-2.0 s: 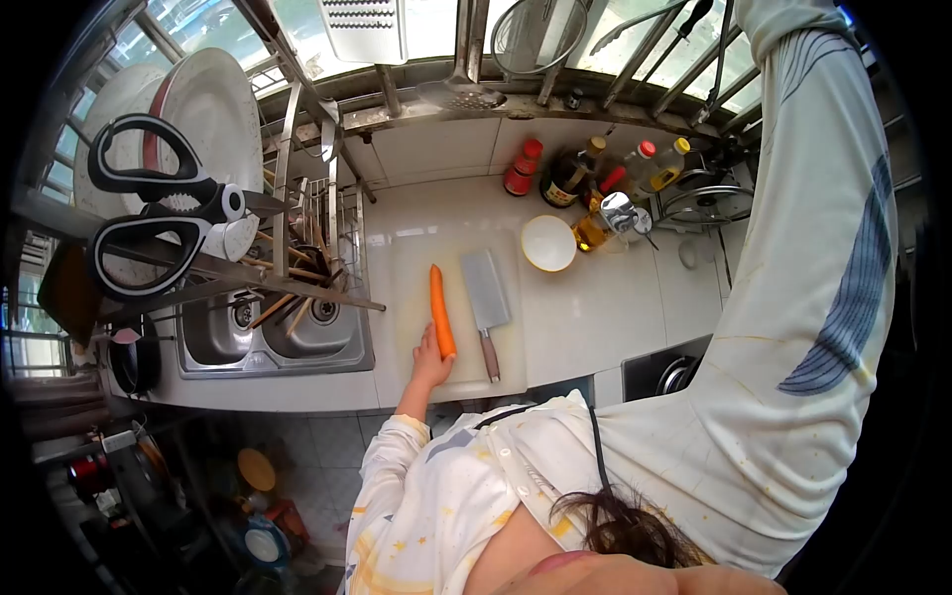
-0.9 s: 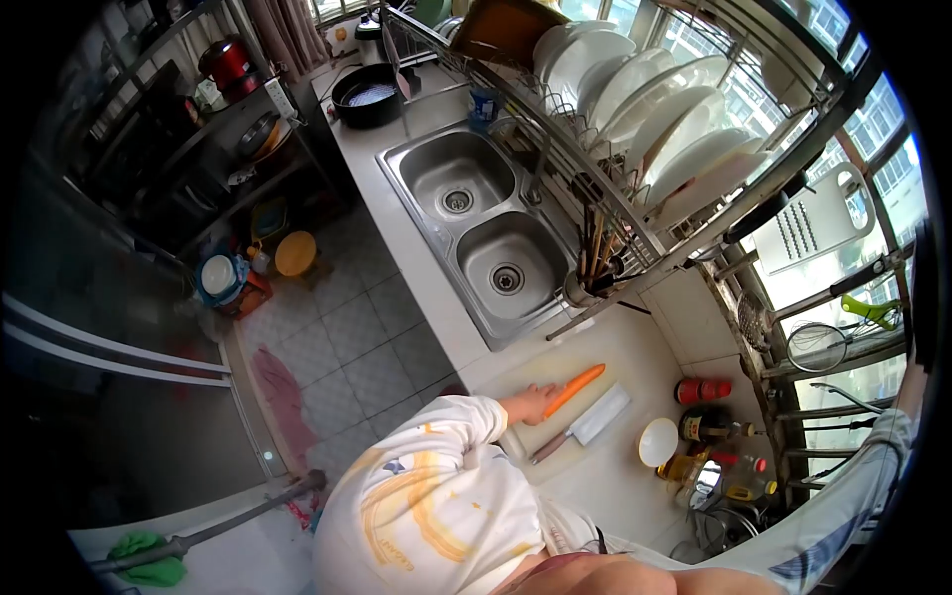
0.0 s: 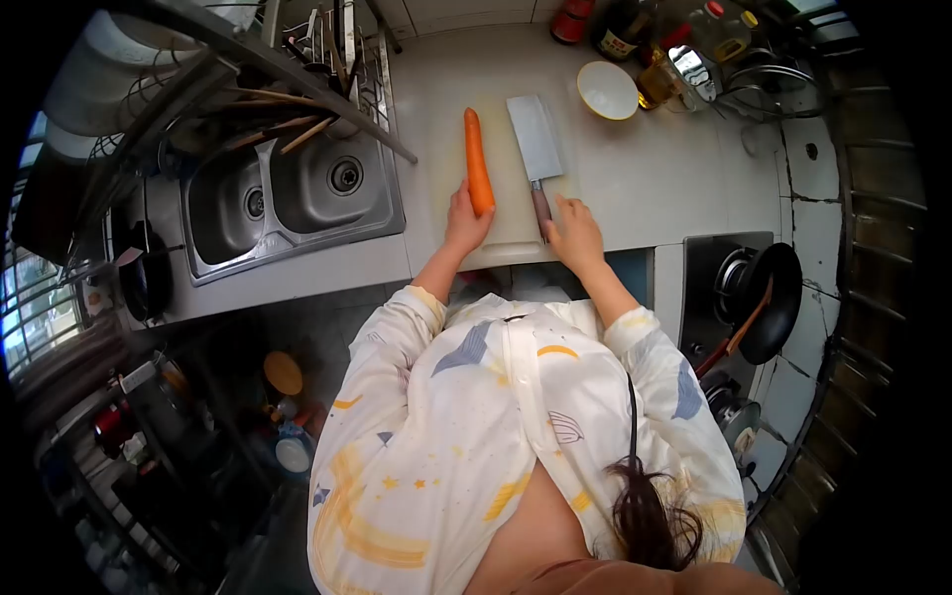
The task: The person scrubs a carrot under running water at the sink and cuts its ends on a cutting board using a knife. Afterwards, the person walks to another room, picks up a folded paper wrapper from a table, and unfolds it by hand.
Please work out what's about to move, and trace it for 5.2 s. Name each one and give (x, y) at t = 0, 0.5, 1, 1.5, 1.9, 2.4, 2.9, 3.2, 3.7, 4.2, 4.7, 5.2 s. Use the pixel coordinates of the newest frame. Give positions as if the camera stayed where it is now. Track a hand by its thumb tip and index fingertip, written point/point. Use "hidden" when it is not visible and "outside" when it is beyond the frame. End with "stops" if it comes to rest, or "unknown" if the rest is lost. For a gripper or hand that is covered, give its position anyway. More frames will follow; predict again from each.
orange carrot: (476, 162) (479, 156) (488, 215) (491, 215) (491, 213) (492, 211) (471, 203) (469, 203) (469, 205) (477, 187) stops
steel kitchen cleaver: (535, 158) (559, 160) (594, 170) (557, 209) (559, 211) (529, 180) (559, 184) (564, 193) (542, 199) (583, 194) (595, 201) (605, 195)
left hand: (491, 208)/(463, 179) (480, 188)/(498, 174) (517, 211)/(508, 191) (524, 203)/(512, 185) (527, 203)/(516, 188) (529, 204)/(519, 180) (438, 179)/(445, 183) (433, 193)/(437, 195) (437, 203)/(441, 205) (511, 184)/(501, 146) (531, 181)/(533, 176) (554, 172)/(551, 168)
right hand: (555, 225)/(562, 197) (591, 218)/(599, 182) (633, 212)/(635, 177) (590, 225)/(586, 223) (585, 223)/(583, 222) (558, 195)/(555, 196) (592, 215)/(587, 211) (597, 225)/(593, 225) (574, 227)/(570, 226) (611, 231)/(609, 220) (621, 239)/(620, 232) (628, 238)/(631, 223)

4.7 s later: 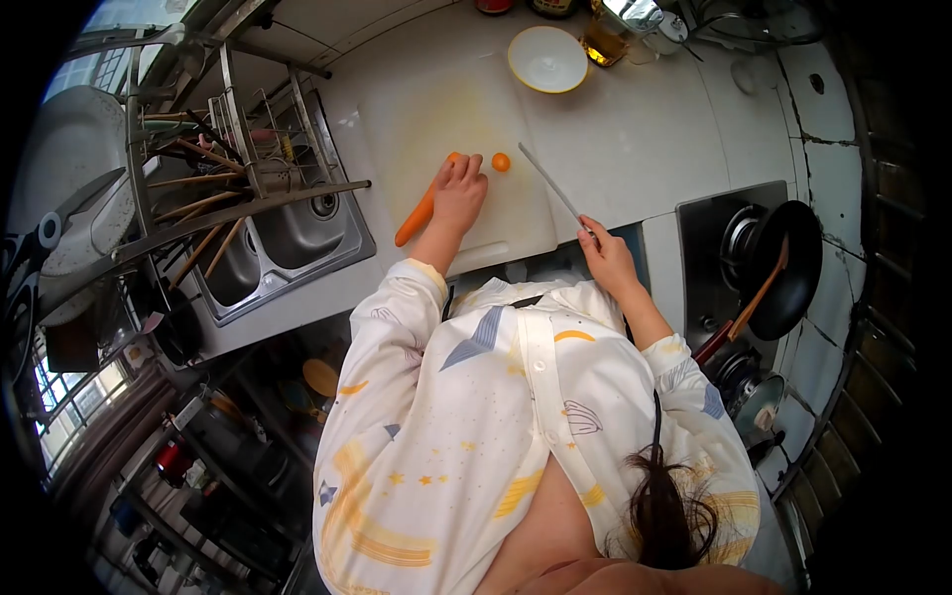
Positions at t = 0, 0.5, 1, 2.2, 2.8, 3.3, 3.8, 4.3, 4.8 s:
steel kitchen cleaver: (556, 189) (567, 180) (524, 165) (507, 180) (507, 180) (507, 180) (511, 168) (545, 178) (505, 198)
small carrot end piece: (501, 162) (504, 156) (478, 213) (568, 453) hidden hidden hidden hidden hidden
left hand: (477, 186)/(478, 180) (503, 168)/(500, 164) (483, 220)/(480, 215) (565, 469)/(571, 469) (475, 371)/(475, 364) (419, 286)/(420, 277) (400, 259)/(400, 251) (445, 204)/(434, 178) (435, 234)/(448, 212)
right hand: (582, 234)/(585, 222) (591, 231)/(596, 210) (541, 231)/(539, 191) (577, 447)/(576, 443) (593, 425)/(591, 418) (547, 321)/(560, 302) (502, 231)/(511, 191) (572, 221)/(573, 205) (538, 232)/(532, 218)

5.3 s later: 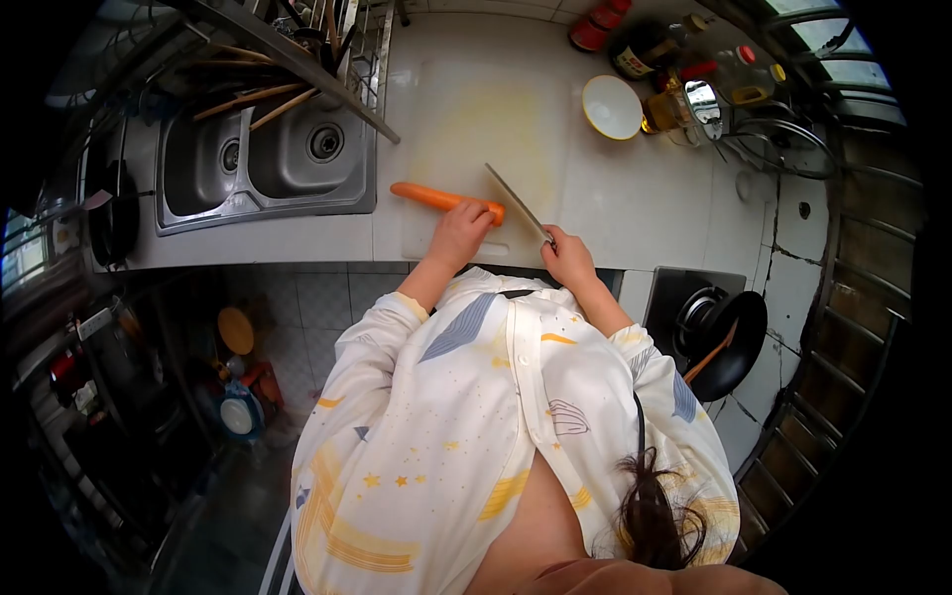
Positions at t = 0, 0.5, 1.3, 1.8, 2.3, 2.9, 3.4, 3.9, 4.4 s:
steel kitchen cleaver: (522, 208) (515, 231) (517, 227) (518, 227) (515, 225) (539, 176) (496, 199) hidden hidden
left hand: (487, 227)/(491, 216) (493, 223)/(498, 210) (488, 222)/(497, 211) (490, 224)/(498, 209) (491, 224)/(499, 211) (460, 244)/(455, 229) (400, 427)/(394, 425) (347, 530)/(343, 514) (345, 535)/(350, 537)
right hand: (548, 245)/(546, 230) (549, 245)/(545, 237) (547, 244)/(543, 232) (543, 240)/(540, 229) (541, 236)/(535, 227) (546, 216)/(546, 189) (487, 272)/(487, 269) (266, 395)/(279, 381) (247, 451)/(244, 443)

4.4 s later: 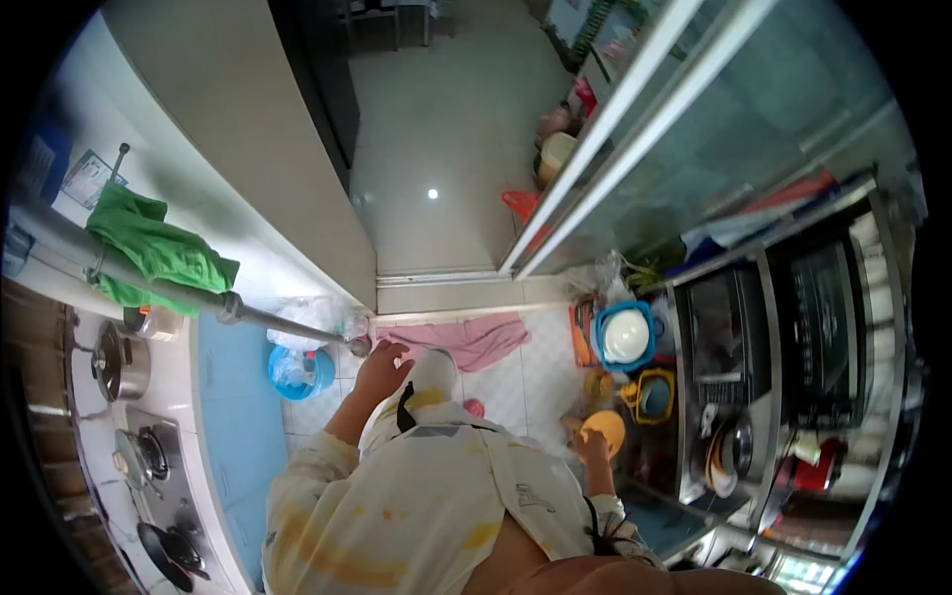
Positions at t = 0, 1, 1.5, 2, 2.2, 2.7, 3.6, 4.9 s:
left hand: (410, 364)/(405, 351) (371, 112)/(370, 108) (366, 111)/(360, 118) (366, 10)/(365, 12) outside outside outside outside
right hand: (578, 433)/(582, 433) (538, 177)/(544, 183) (480, 33)/(488, 40) (459, 38)/(468, 46) (448, 28)/(454, 36) outside outside outside

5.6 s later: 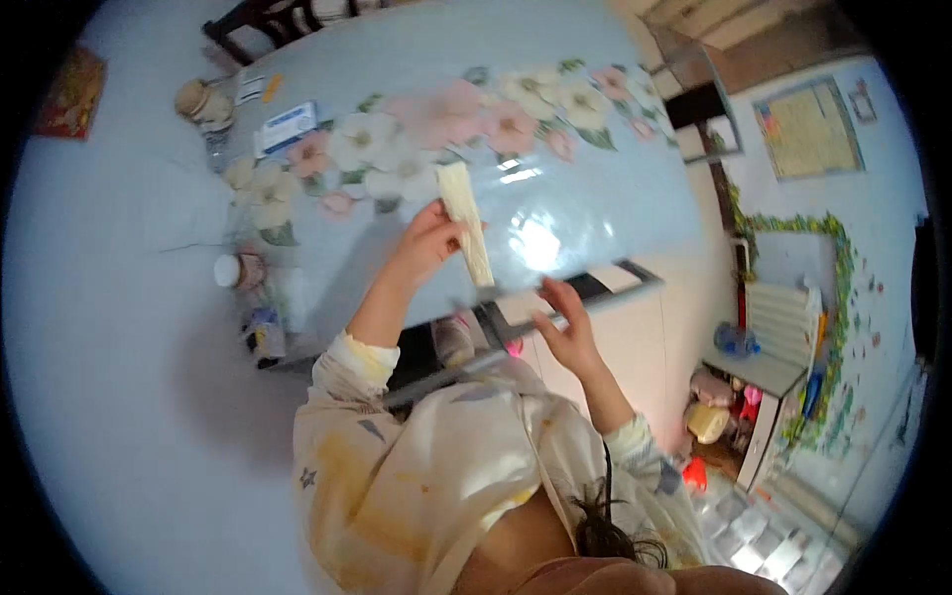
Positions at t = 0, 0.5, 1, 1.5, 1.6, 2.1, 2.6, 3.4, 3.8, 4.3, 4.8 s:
cream paper wrapper: (466, 223) (644, 396) (593, 436) (668, 415) (664, 443) (742, 565) (732, 570) (786, 515) (762, 544) (750, 570) (764, 557)
left hand: (464, 221)/(467, 202) (609, 375)/(606, 351) (599, 405)/(598, 375) (464, 297)/(445, 245) (570, 365)/(578, 314) (713, 553)/(722, 545) (745, 563)/(744, 554) (802, 507)/(793, 506) (778, 541)/(772, 539) (760, 566)/(758, 558) (772, 556)/(767, 555)
right hand: (537, 318)/(548, 283) (654, 372)/(652, 370) (649, 369)/(644, 373) (676, 416)/(668, 418) (677, 437)/(669, 441) (700, 580)/(713, 570) (736, 581)/(732, 573) (790, 523)/(782, 516) (769, 556)/(765, 548) (748, 577)/(747, 570) (770, 563)/(768, 557)

